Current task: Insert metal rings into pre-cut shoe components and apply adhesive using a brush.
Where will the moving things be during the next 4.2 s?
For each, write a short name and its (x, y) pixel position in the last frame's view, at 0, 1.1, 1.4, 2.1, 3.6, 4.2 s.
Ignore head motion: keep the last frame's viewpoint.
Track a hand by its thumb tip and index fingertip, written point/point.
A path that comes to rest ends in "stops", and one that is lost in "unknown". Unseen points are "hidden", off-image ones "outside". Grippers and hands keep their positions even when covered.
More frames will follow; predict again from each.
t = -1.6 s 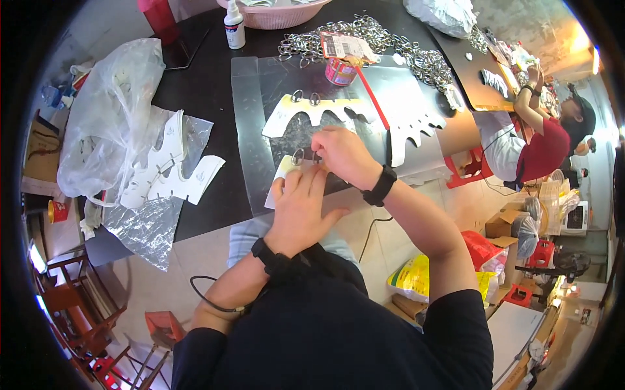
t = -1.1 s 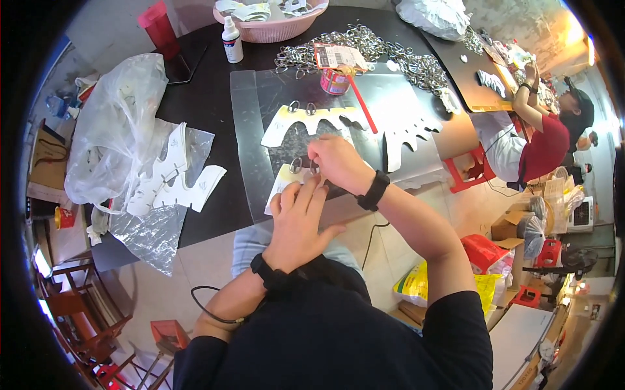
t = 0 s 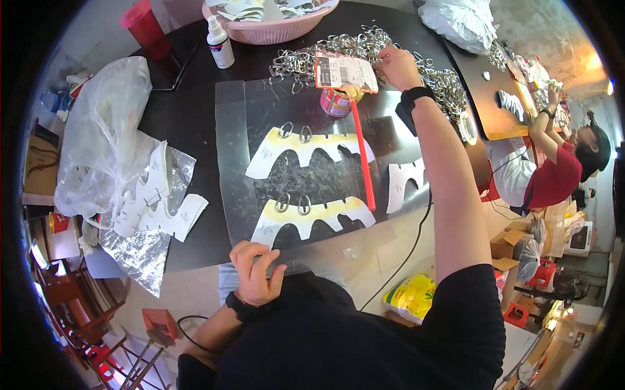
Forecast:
white shoe piece with yellow glued edge: (307, 146) (307, 146) (307, 146) (307, 146) (287, 167) (280, 162)
oval metal ring: hidden hidden hidden (385, 191) (366, 171) (343, 147)
oval metal ring: hidden (400, 129) (402, 132) (408, 140) stops
left hand: (281, 265)/(274, 252) (280, 284)/(281, 277) (244, 304)/(239, 286) (271, 270)/(268, 247) (240, 176)/(237, 168) (309, 221)/(312, 192)
right hand: (376, 63)/(379, 57) (401, 133)/(401, 123) (405, 129)/(404, 125) (398, 192)/(397, 189) (366, 171)/(368, 170) (349, 142)/(340, 141)

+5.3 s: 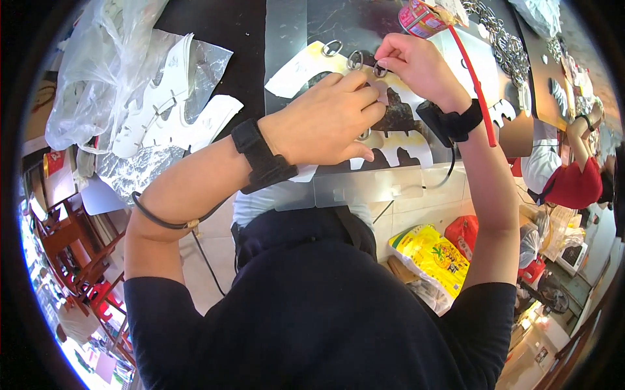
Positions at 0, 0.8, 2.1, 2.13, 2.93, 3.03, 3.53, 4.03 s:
white shoe piece with yellow glued edge: (342, 66) (311, 58) (303, 59) (303, 58) (380, 82) (385, 83) (368, 83) (353, 67)
left hand: (361, 153)/(383, 106) (366, 144)/(382, 88) (373, 143)/(389, 82) (373, 142)/(388, 81) (370, 126)/(383, 67) (373, 126)/(390, 70) (367, 109)/(383, 57) (373, 223)/(394, 194)
right hand: (383, 61)/(383, 58) (381, 60)/(380, 57) (384, 62)/(380, 56) (385, 62)/(380, 55) (384, 58)/(379, 53) (388, 58)/(383, 55) (376, 61)/(373, 56) (409, 55)/(403, 53)

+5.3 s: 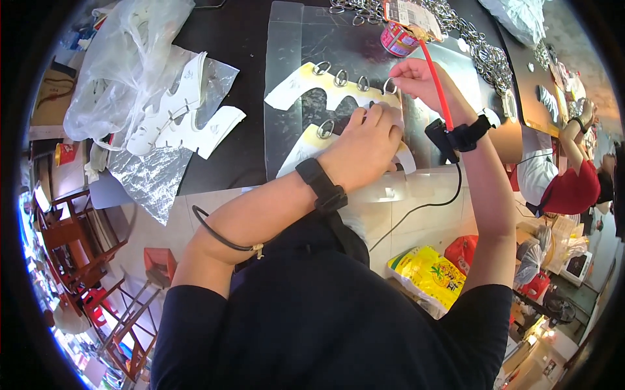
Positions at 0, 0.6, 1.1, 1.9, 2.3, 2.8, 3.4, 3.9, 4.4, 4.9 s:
left hand: (390, 165)/(396, 132) (385, 167)/(395, 132) (384, 170)/(395, 134) (386, 169)/(398, 128) (388, 168)/(400, 127) (387, 167)/(404, 126) (393, 167)/(408, 124) (393, 169)/(410, 123) (398, 166)/(407, 120) (360, 224)/(374, 191)
right hand: (395, 82)/(392, 78) (387, 85)/(386, 82) (393, 83)/(390, 82) (386, 87)/(385, 84) (386, 87)/(386, 82) (385, 88)/(385, 83) (388, 87)/(386, 81) (394, 92)/(389, 87) (389, 87)/(387, 79) (411, 72)/(400, 67)

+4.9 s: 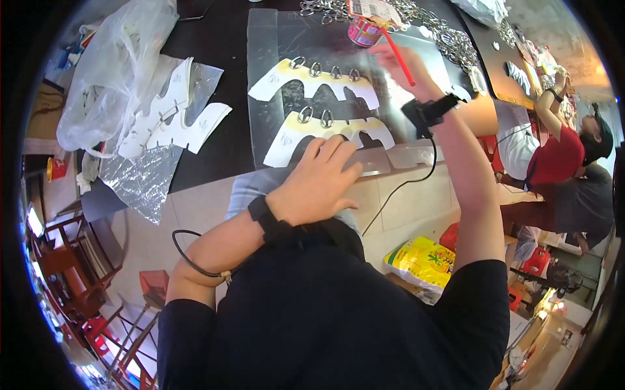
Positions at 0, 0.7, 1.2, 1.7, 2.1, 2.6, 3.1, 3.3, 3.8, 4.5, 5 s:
oval metal ring: (429, 78) (428, 78) (424, 90) (345, 119) (339, 120) stops
left hand: (351, 203)/(360, 168) (295, 149)/(292, 121) (351, 185)/(353, 157) (355, 191)/(354, 156) (355, 194)/(355, 156) (357, 193)/(357, 151) (362, 191)/(358, 141) (361, 190)/(355, 136) stops
right hand: (383, 62)/(371, 58) (429, 83)/(429, 74) (428, 89)/(425, 85) (356, 110)/(353, 109) (348, 113)/(346, 110) stops

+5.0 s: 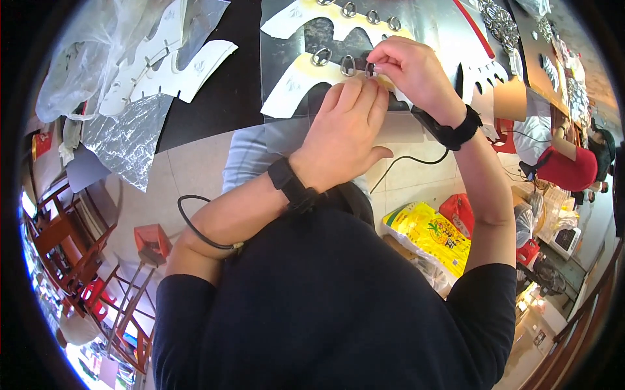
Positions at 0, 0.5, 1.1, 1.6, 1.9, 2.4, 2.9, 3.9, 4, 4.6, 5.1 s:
left hand: (383, 152)/(388, 92) (384, 155)/(386, 90) (394, 145)/(379, 77) (368, 159)/(374, 123) (372, 161)/(382, 121) (369, 165)/(383, 116) (367, 172)/(384, 120) (375, 177)/(388, 108) (375, 177)/(388, 107) (375, 172)/(386, 106) (374, 171)/(389, 111)
right hand: (381, 63)/(377, 59) (382, 61)/(376, 55) (374, 70)/(372, 64) (375, 58)/(374, 52) (376, 64)/(372, 58) (375, 71)/(373, 65) (380, 71)/(375, 67) (382, 74)/(379, 67) (382, 74)/(379, 67) (373, 86)/(367, 79) (379, 76)/(372, 69)

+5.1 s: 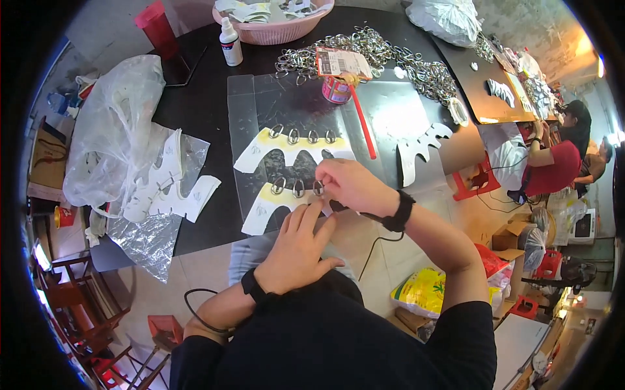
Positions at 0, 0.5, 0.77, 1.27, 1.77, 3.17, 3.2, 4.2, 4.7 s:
oval metal ring: hidden hidden hidden hidden (351, 181) (338, 184) stops
left hand: (337, 261)/(336, 214) (301, 253)/(297, 237) (296, 244)/(290, 227) (319, 270)/(320, 250) (356, 259)/(357, 228) (367, 256)/(362, 214) (367, 256)/(362, 213) (369, 249)/(369, 203) (371, 246)/(369, 201)
right hand: (329, 184)/(322, 180) (382, 70)/(384, 68) (357, 54)/(358, 47) (427, 68)/(421, 64) (355, 173)/(352, 171) (340, 175)/(341, 173) (340, 175)/(341, 174) (343, 177)/(338, 173) (345, 175)/(340, 172)

